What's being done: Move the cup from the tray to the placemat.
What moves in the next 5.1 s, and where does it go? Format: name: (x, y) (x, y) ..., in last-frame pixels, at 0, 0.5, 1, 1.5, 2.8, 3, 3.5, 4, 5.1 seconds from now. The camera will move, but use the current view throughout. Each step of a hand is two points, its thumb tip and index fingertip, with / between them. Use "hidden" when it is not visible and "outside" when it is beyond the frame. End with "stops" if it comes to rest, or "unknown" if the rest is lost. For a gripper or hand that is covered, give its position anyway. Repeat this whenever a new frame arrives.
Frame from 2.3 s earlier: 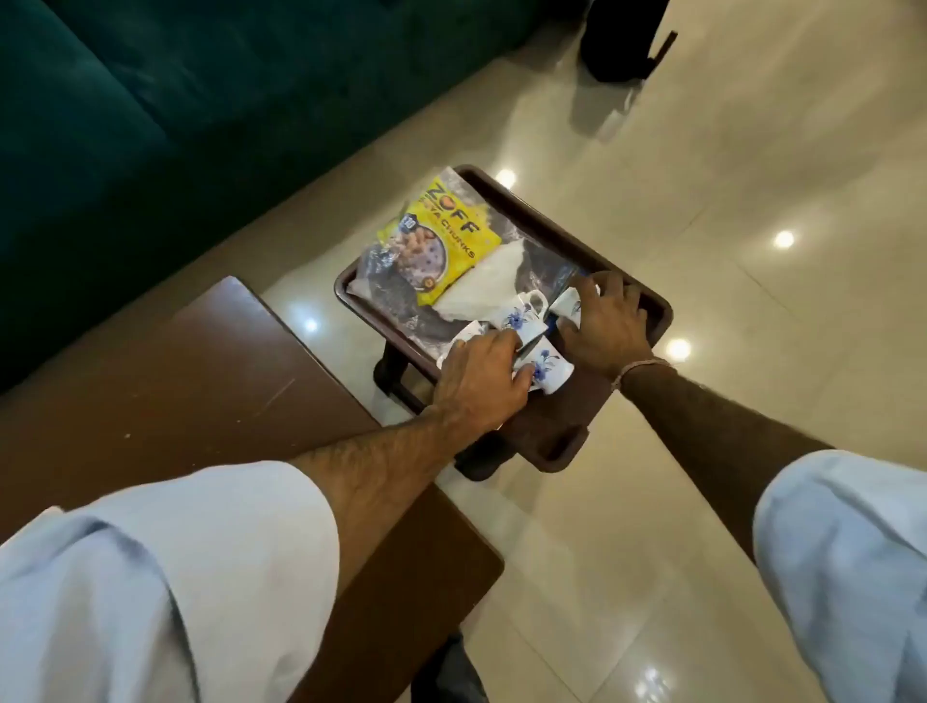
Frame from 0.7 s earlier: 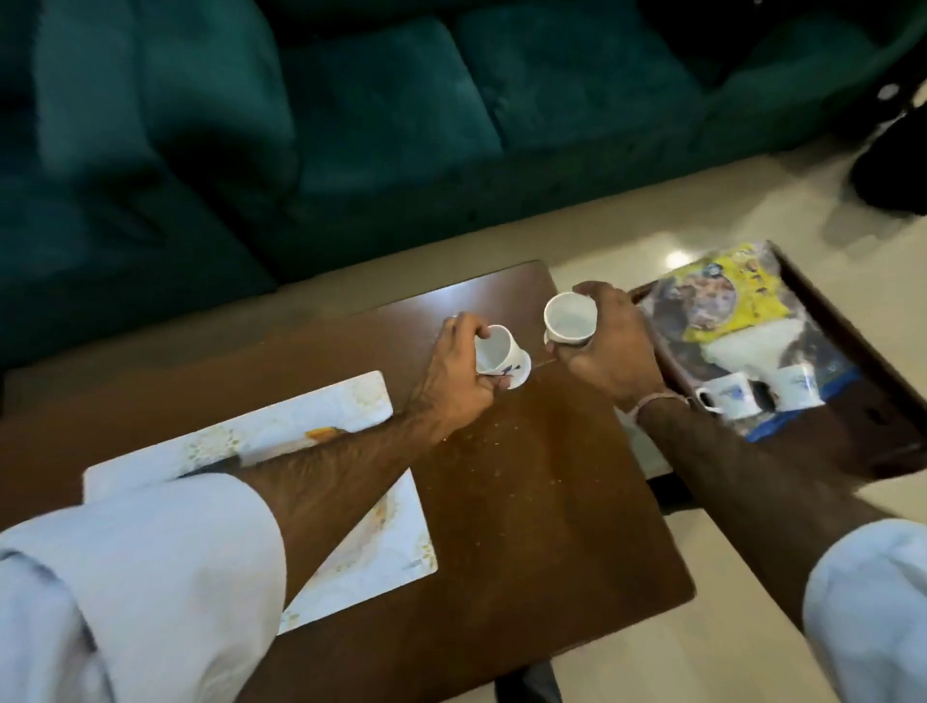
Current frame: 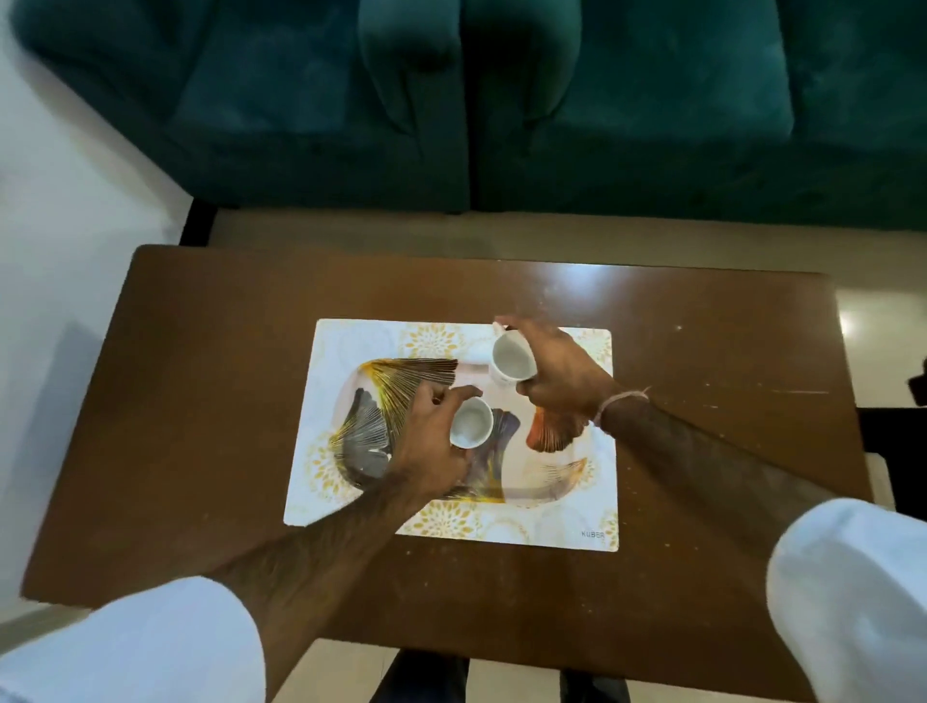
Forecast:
white cup with blue flowers: (471, 423) (438, 450) stops
white cup with blue flowers: (513, 358) (430, 398) (427, 398) hidden hidden hidden hidden hidden hidden
white cup with blue flowers: hidden hidden hidden hidden outside outside outside outside (519, 382)
white cup with blue flowers: hidden hidden hidden hidden outside outside outside outside (566, 442)
left hand: (488, 447)/(476, 391) (438, 483)/(426, 427) (438, 471)/(402, 401) (544, 312)/(512, 261) outside outside outside outside (500, 411)/(536, 355)
right hand: (520, 389)/(502, 322) (455, 418)/(415, 376) (452, 424)/(420, 353) (582, 303)/(590, 248) outside outside outside outside (532, 473)/(579, 399)

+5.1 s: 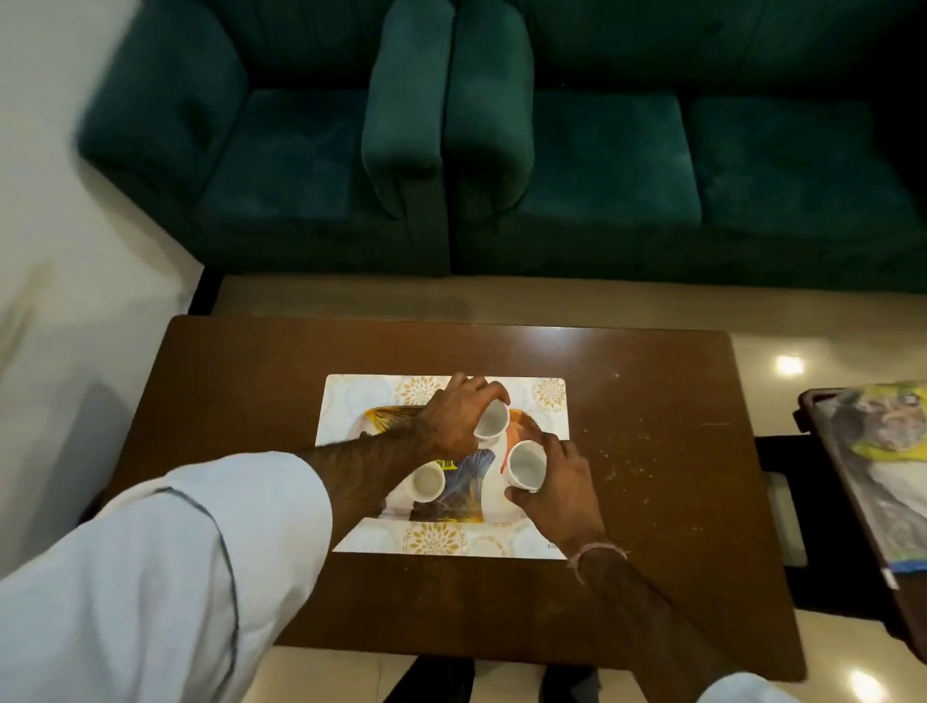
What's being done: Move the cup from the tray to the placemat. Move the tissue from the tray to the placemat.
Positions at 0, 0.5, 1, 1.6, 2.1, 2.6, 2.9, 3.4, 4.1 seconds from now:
white cup with blue flowers: (491, 422) (485, 434) (480, 445) (474, 442) (465, 441) (464, 438) (464, 438) (464, 438) hidden
white cup with blue flowers: (526, 465) (477, 481) (469, 483) (464, 482) (463, 480) (466, 476) (466, 476) (466, 476) hidden
right hand: (502, 490)/(535, 433) (458, 495)/(492, 457) (447, 497)/(492, 459) (443, 497)/(487, 469) (442, 494)/(485, 468) (459, 481)/(506, 441) (515, 423)/(554, 396) (886, 369)/outside outside

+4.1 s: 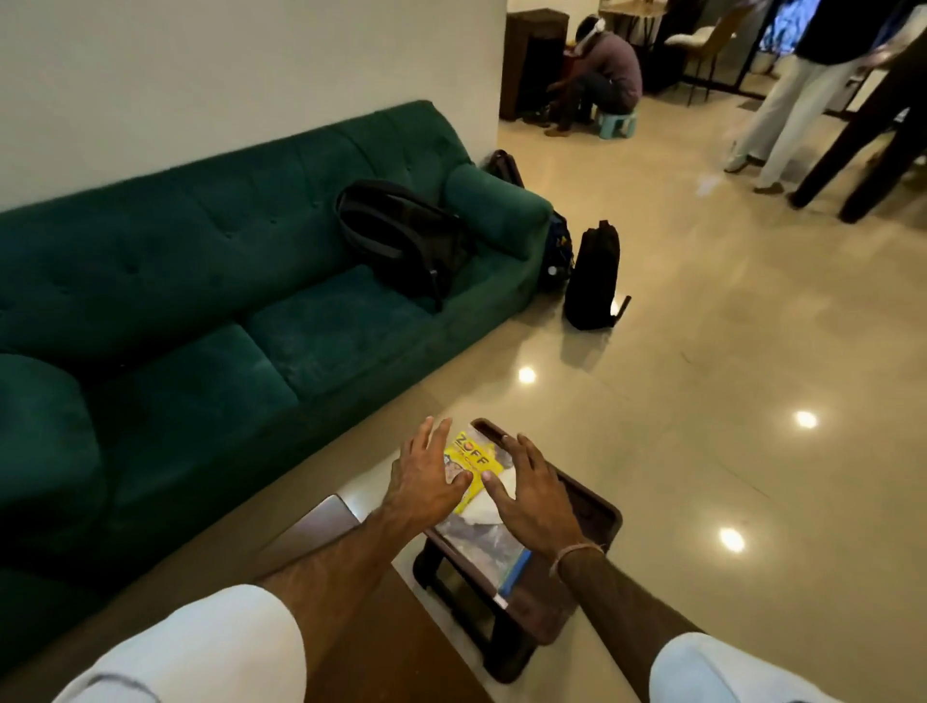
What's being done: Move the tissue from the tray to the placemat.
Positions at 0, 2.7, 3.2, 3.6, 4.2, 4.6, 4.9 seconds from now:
white folded tissue: (487, 504) (526, 494) (556, 452) (531, 391) (320, 384) (115, 556) outside
clear zip bag with blue seal: (482, 519) (480, 482) (481, 496) stops
left hand: (470, 471)/(445, 417) (519, 496)/(511, 496) (549, 445)/(549, 468) (525, 410)/(519, 405) (306, 386)/(295, 413) (97, 564)/(103, 586) outside
right hand: (486, 471)/(505, 436) (525, 492)/(523, 497) (563, 448)/(568, 449) (534, 381)/(545, 372) (325, 352)/(329, 351) (115, 508)/(144, 519) (72, 660)/(106, 662)

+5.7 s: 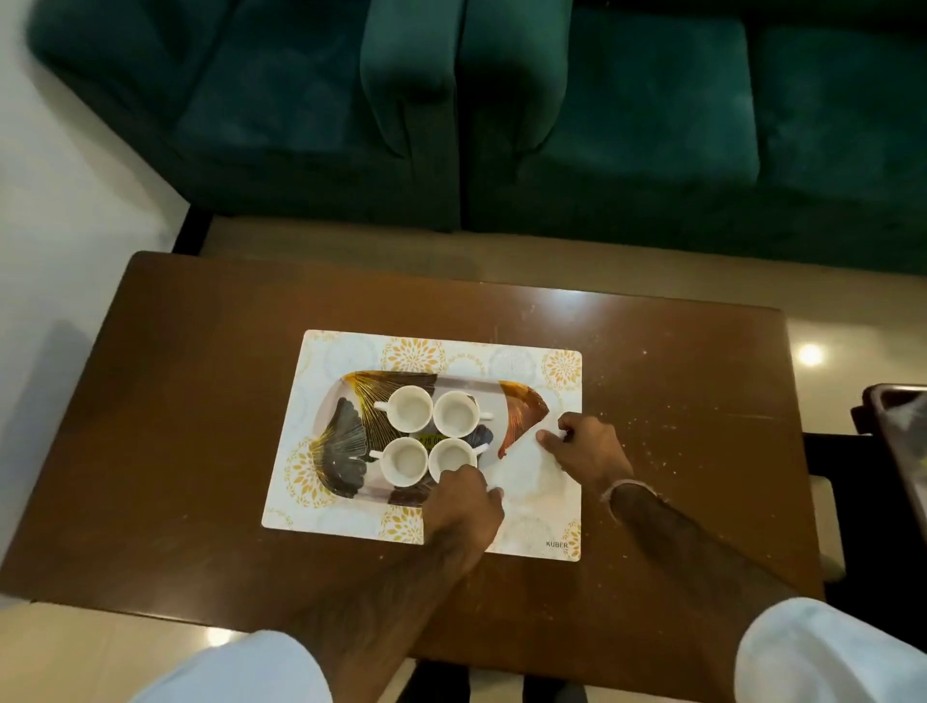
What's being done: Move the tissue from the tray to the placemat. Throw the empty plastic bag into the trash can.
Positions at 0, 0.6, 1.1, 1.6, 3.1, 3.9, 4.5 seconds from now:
white folded tissue: (524, 467) (513, 483) (511, 478) (545, 475) hidden hidden hidden
clear zip bag with blue seal: (913, 442) (913, 442) (913, 442) (913, 442) (913, 442) (913, 442) outside
left hand: (500, 481)/(479, 481) (482, 493)/(460, 494) (507, 508)/(493, 474) (545, 448)/(539, 421) outside outside outside
right hand: (538, 431)/(554, 435) (527, 452)/(548, 430) (519, 494)/(522, 462) (549, 437)/(552, 404) outside outside outside

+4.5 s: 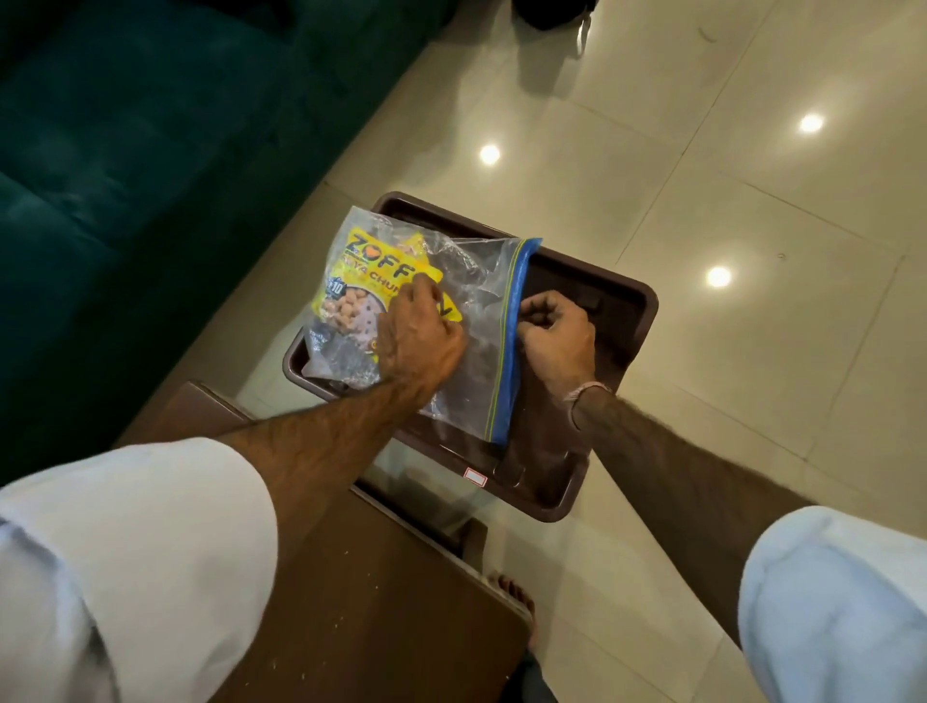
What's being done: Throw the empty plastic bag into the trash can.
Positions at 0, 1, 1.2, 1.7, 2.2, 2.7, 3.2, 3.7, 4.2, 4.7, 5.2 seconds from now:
clear zip bag with blue seal: (423, 322) (437, 311) (436, 301) (436, 319) (416, 342) (370, 334) (229, 286) outside hidden hidden hidden
yellow ZOFF soya chunks packets: (371, 290) hidden hidden hidden (444, 340) (509, 357) (466, 392) (466, 392) hidden hidden hidden
left hand: (445, 318)/(437, 294) (346, 319)/(347, 311) (364, 337)/(356, 327) (368, 345)/(347, 333) (277, 342)/(267, 318) (226, 321)/(225, 320) (84, 269)/(67, 240) unknown

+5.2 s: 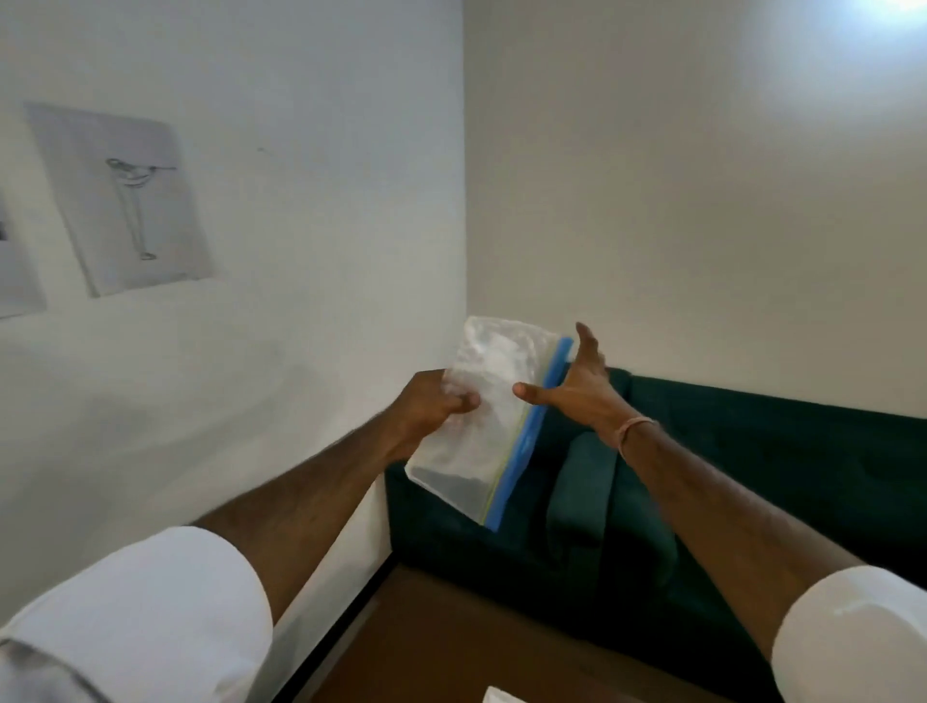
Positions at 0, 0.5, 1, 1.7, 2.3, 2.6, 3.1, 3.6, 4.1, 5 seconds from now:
clear zip bag with blue seal: (490, 416) (289, 427) (239, 514) outside outside outside (217, 672) hidden hidden hidden
left hand: (481, 405)/(480, 394) (289, 454)/(294, 433) (224, 524)/(233, 525) outside outside outside (245, 588)/(245, 590) (295, 444)/(293, 426) (423, 382)/(416, 345) outside
right hand: (514, 390)/(578, 329) (339, 445)/(334, 425) (284, 504)/(268, 489) outside/(267, 693) outside outside (261, 590)/(288, 580) (314, 442)/(344, 425) (452, 379)/(487, 354) outside

